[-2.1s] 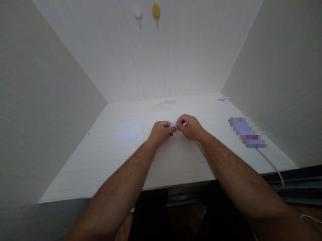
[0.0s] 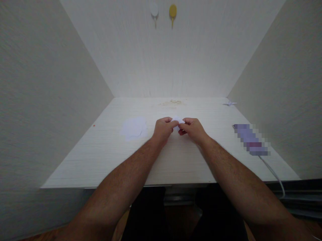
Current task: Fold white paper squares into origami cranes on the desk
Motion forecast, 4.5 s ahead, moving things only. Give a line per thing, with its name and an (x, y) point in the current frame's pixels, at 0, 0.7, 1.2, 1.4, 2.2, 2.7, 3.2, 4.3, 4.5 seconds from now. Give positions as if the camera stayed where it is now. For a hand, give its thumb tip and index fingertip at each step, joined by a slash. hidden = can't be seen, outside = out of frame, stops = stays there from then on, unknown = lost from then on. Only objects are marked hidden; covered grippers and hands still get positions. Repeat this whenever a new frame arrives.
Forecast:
left hand: (179, 123)/(175, 125) (176, 120)/(174, 123) (176, 119)/(175, 123) (179, 121)/(177, 124) (177, 120)/(176, 124) (175, 115)/(177, 116) (177, 123)/(177, 122) (175, 123)/(174, 120) (174, 122)/(174, 120)
right hand: (178, 126)/(179, 128) (176, 128)/(179, 127) (176, 127)/(180, 127) (178, 125)/(181, 126) (183, 120)/(183, 118) (181, 122)/(180, 124) (180, 123)/(181, 123) stops

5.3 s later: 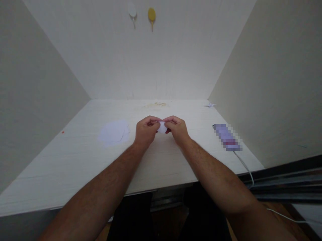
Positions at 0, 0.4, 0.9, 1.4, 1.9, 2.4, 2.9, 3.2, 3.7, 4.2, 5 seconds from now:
right hand: (165, 124)/(164, 122) (165, 124)/(166, 122) (164, 123)/(164, 122) (163, 123)/(164, 123) (162, 123)/(162, 123) (162, 124)/(164, 124) (162, 124)/(164, 122) (164, 122)/(164, 123) (163, 123)/(165, 124) (162, 124)/(163, 126) (162, 125)/(165, 129)

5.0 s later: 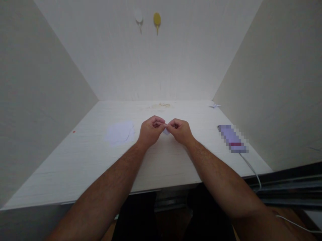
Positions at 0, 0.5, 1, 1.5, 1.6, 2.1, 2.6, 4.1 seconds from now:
left hand: (166, 125)/(164, 123) (164, 126)/(160, 125) (166, 131)/(171, 124) (167, 125)/(164, 126) (166, 125)/(164, 125) (164, 122)/(163, 122) (164, 123)/(160, 120) (165, 126)/(161, 125)
right hand: (165, 126)/(168, 129) (166, 128)/(169, 131) (168, 124)/(173, 128) (167, 124)/(169, 126) (168, 125)/(170, 126) (170, 123)/(171, 121) (166, 126)/(168, 125) (170, 128)/(167, 128)

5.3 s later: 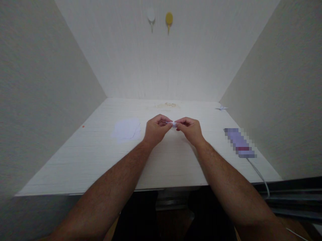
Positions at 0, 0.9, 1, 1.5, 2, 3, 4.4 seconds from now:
right hand: (175, 124)/(175, 124) (174, 125)/(175, 126) (173, 125)/(175, 126) (174, 124)/(175, 126) (174, 124)/(174, 126) (172, 125)/(174, 128) (175, 127)/(177, 130)

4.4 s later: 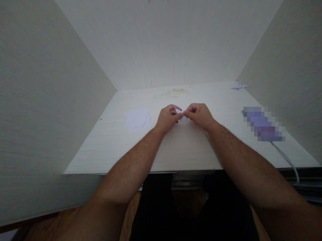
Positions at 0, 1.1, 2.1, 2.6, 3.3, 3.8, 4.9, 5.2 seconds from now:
partly folded white origami paper: (182, 115) (181, 110) stops
right hand: (184, 112)/(187, 115) (184, 109)/(186, 109) (184, 109)/(186, 109) (184, 109)/(186, 109) (183, 109)/(186, 108) (185, 109)/(186, 108) (183, 109)/(185, 108) (180, 110)/(185, 111)

